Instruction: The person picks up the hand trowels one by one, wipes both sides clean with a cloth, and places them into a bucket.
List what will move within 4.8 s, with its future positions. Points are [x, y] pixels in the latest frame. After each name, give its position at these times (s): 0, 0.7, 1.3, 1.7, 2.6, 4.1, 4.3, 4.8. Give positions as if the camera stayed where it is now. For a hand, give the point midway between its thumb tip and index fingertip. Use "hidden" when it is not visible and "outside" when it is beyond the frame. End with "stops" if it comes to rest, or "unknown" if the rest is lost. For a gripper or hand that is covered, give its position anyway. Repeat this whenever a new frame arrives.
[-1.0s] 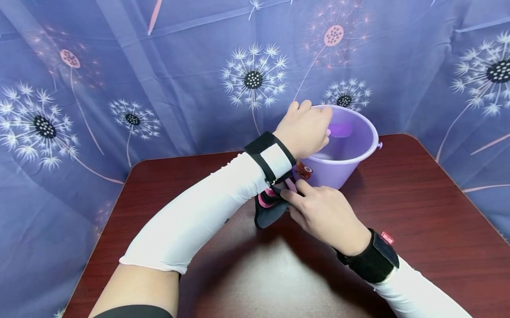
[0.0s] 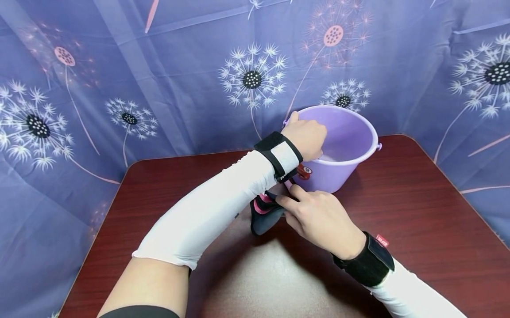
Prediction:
green trowel with wooden handle: [257, 179] [257, 179] [257, 179] [257, 179] [252, 181] [228, 172] [232, 179] [237, 191]
folded gray and pink cloth: [266, 212] [267, 209] [265, 205] [270, 202] [279, 201] [271, 191] [269, 192] [258, 199]
left hand: [322, 148] [329, 132] [283, 124] [249, 138] [259, 187] [229, 185] [228, 191] [234, 202]
right hand: [284, 203] [287, 203] [284, 201] [288, 198] [298, 200] [296, 190] [293, 191] [279, 195]

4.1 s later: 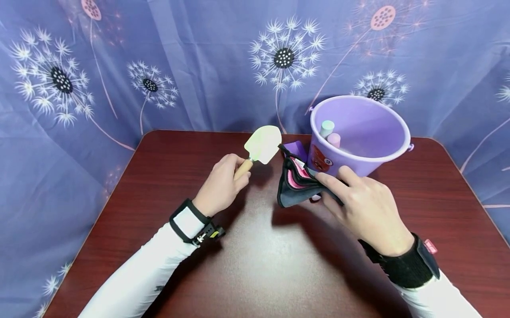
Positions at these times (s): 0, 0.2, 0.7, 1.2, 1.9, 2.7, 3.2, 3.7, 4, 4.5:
green trowel with wooden handle: [255, 155] [258, 164] [264, 176] [264, 184] [266, 176] [263, 170] [267, 174] [267, 177] [264, 181] [269, 177]
folded gray and pink cloth: [297, 181] [295, 182] [284, 187] [285, 189] [299, 175] [302, 173] [290, 184] [286, 190] [284, 192] [293, 186]
left hand: [250, 169] [249, 175] [254, 187] [258, 193] [254, 187] [252, 183] [257, 187] stops
right hand: [325, 183] [322, 183] [308, 186] [307, 185] [322, 175] [326, 175] [313, 183] [307, 188] [306, 188] [314, 182]

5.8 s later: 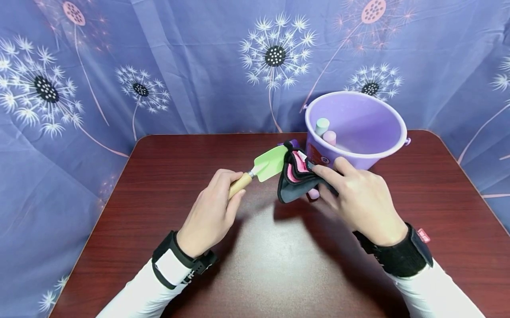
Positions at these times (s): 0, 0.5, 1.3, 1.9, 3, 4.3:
green trowel with wooden handle: [257, 170] [260, 173] [264, 177] [266, 185] [260, 179] [264, 180]
folded gray and pink cloth: [298, 177] [287, 190] [280, 201] [286, 196] [304, 178] [292, 190]
left hand: [246, 185] [250, 187] [254, 190] [255, 196] [249, 190] [253, 192]
right hand: [320, 176] [306, 188] [296, 200] [307, 189] [328, 171] [311, 185]

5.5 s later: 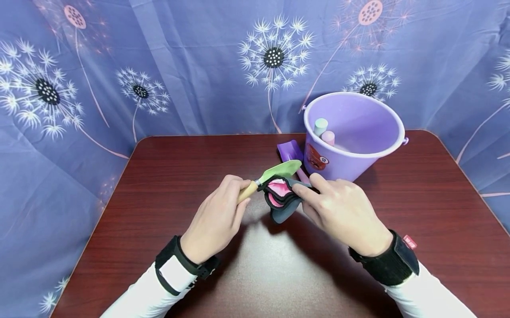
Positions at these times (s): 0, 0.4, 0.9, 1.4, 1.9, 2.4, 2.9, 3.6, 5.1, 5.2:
folded gray and pink cloth: [283, 197] [291, 189] [301, 181] [302, 180] [300, 183] [290, 188] [285, 193] [281, 195] [302, 175] [301, 175]
right hand: [302, 192] [311, 184] [320, 177] [321, 176] [318, 179] [312, 184] [307, 187] [302, 190] [325, 173] [324, 173]

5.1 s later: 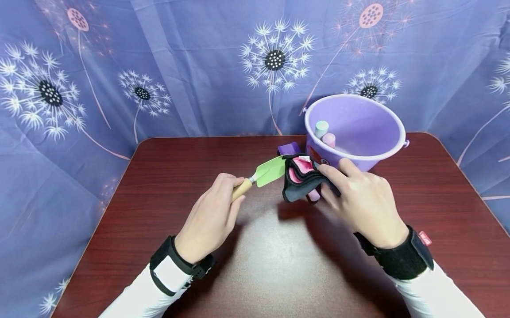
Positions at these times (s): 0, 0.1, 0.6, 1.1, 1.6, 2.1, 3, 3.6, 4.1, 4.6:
folded gray and pink cloth: [302, 177] [301, 177] [292, 187] [279, 201] [276, 203] [282, 192] [304, 168] [299, 169] [285, 183] [281, 191]
right hand: [325, 175] [324, 175] [311, 185] [298, 198] [298, 196] [306, 186] [331, 167] [323, 173] [310, 184] [305, 188]

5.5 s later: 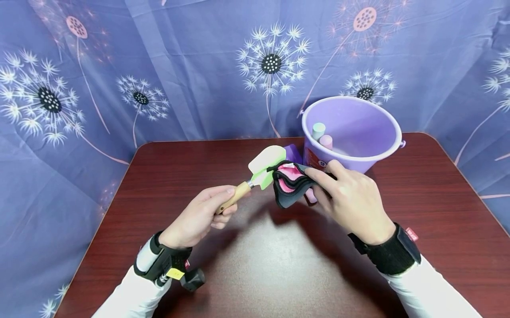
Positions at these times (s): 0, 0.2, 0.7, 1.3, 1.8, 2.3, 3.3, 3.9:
folded gray and pink cloth: [292, 182] [296, 178] [300, 174] [296, 176] [285, 187] [278, 195] [293, 182] [299, 175]
left hand: [241, 197] [242, 196] [243, 199] [250, 200] [252, 202] [252, 201] [246, 202] [244, 202]
right hand: [313, 178] [317, 175] [324, 172] [320, 175] [308, 186] [303, 192] [316, 175] [323, 171]

